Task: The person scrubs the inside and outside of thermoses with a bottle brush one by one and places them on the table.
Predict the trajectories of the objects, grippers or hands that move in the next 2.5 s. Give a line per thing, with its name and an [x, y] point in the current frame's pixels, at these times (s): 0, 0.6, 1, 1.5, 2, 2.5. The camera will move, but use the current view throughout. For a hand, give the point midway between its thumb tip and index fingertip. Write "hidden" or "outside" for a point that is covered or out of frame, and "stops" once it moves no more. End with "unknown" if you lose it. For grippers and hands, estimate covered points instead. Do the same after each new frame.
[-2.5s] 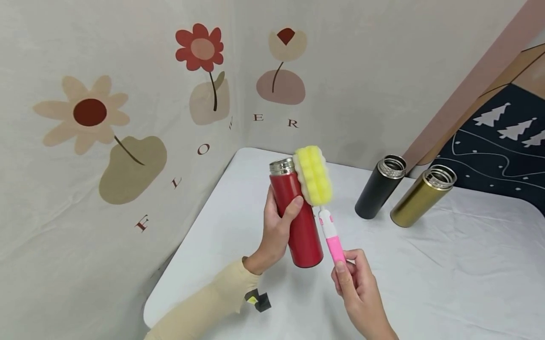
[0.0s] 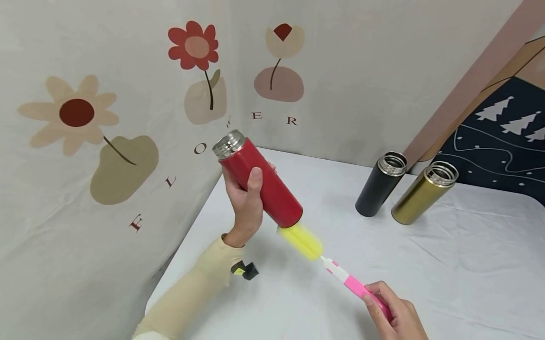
red thermos: [260, 180] [312, 175] [334, 175] [343, 178] [338, 178] [336, 177]
yellow sponge bottle brush with pink handle: [334, 267] [363, 265] [359, 260] [358, 265] stops
left hand: [246, 158] [310, 164] [334, 165] [343, 169] [338, 169] [335, 169]
right hand: [356, 296] [381, 290] [378, 279] [376, 282] [382, 286] [378, 287]

